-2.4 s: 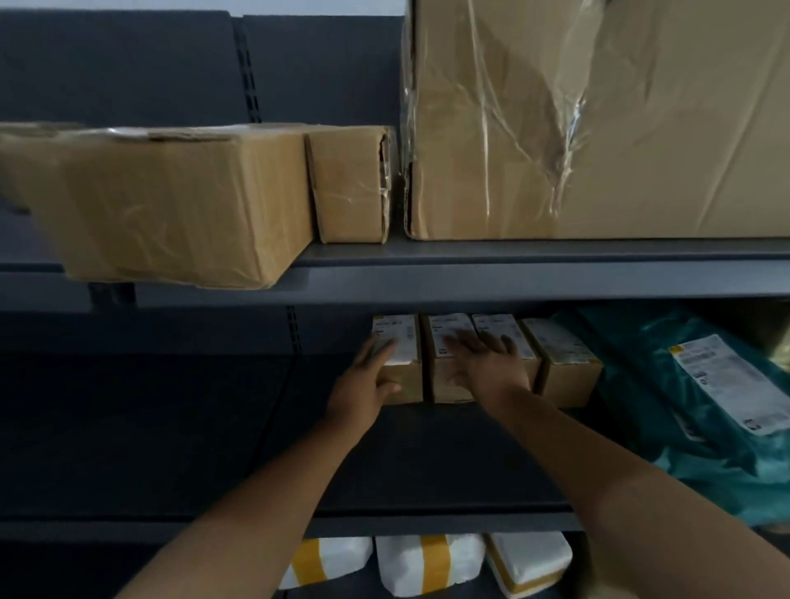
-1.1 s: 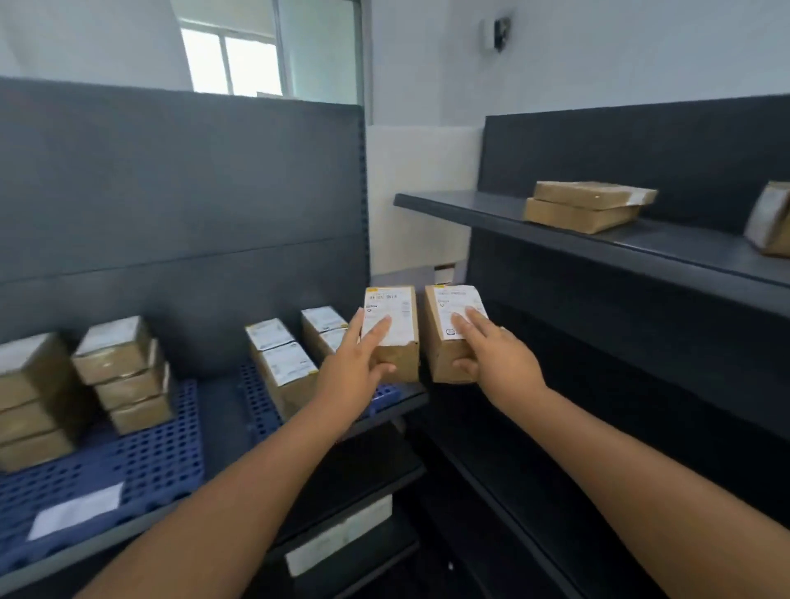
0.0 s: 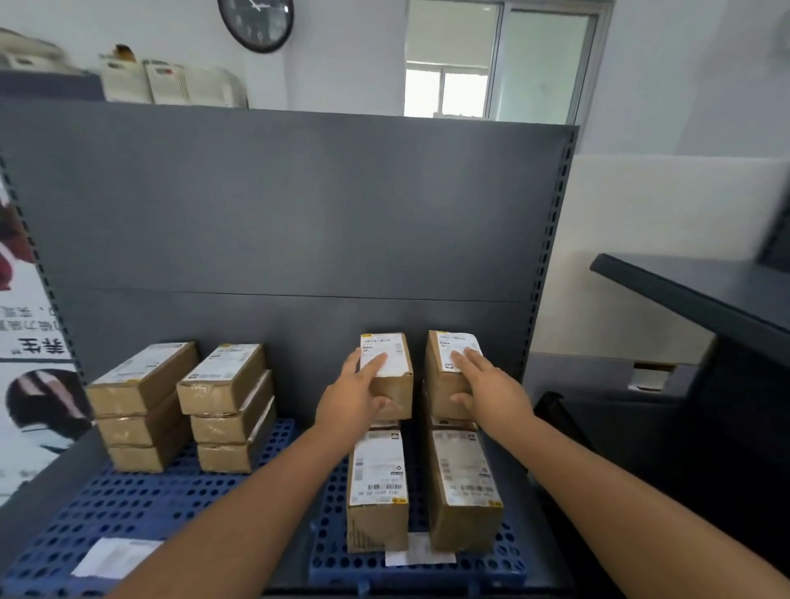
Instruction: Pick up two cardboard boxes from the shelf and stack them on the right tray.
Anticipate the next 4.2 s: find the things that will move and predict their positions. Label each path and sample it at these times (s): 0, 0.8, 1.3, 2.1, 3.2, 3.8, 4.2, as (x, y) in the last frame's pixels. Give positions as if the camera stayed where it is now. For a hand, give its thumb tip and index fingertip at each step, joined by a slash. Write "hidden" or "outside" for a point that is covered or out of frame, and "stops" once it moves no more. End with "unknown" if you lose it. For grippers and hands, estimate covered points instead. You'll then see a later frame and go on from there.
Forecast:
small cardboard box with white label: (454, 372) (446, 377) (437, 374) stops
left hand: (389, 397)/(380, 352) (386, 403)/(371, 355) (380, 413)/(364, 355) outside/(605, 581) unknown
right hand: (454, 392)/(456, 348) (445, 395)/(450, 348) (452, 406)/(462, 350) outside unknown

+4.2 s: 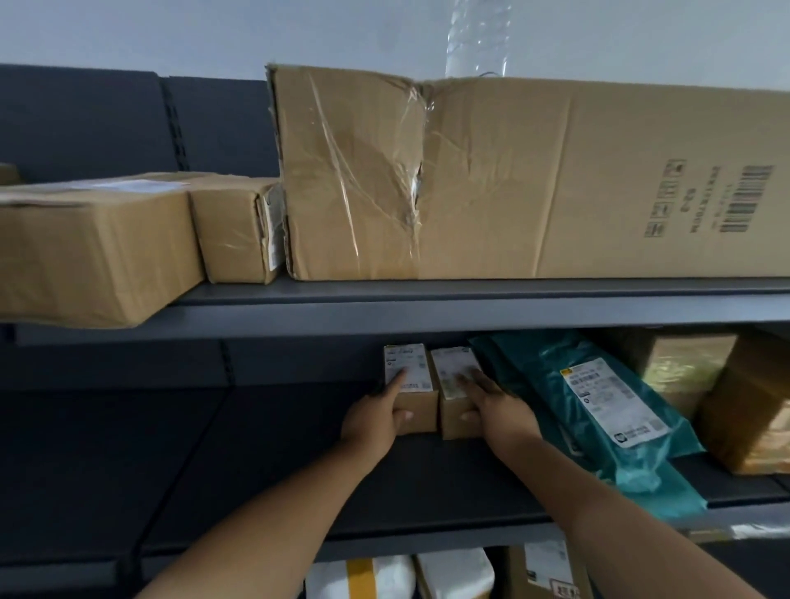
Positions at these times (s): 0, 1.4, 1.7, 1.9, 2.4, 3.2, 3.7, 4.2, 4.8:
small cardboard box with yellowish label: (460, 389) outside hidden hidden hidden hidden hidden hidden hidden
right hand: (468, 408)/(458, 369) outside unknown

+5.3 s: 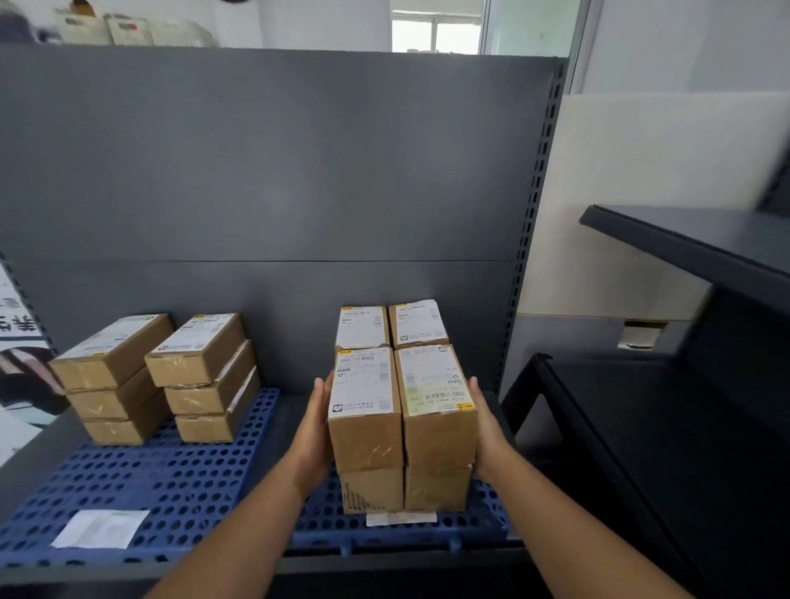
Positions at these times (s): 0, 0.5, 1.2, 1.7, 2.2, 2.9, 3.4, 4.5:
cardboard box with label and printed end: (372, 489) (371, 490) (376, 474) stops
left hand: (325, 377)/(358, 379) (344, 391)/(366, 392) (322, 396)/(328, 374) (208, 449)/(200, 387) outside (8, 441)/(12, 386) (73, 420)/(75, 364) (92, 423)/(95, 362)
right hand: (466, 378)/(444, 383) (456, 393)/(434, 399) (484, 390)/(475, 372) (393, 400)/(399, 337) (112, 432)/(146, 353) (172, 416)/(216, 368) (242, 405)/(239, 359) (225, 415)/(210, 364)

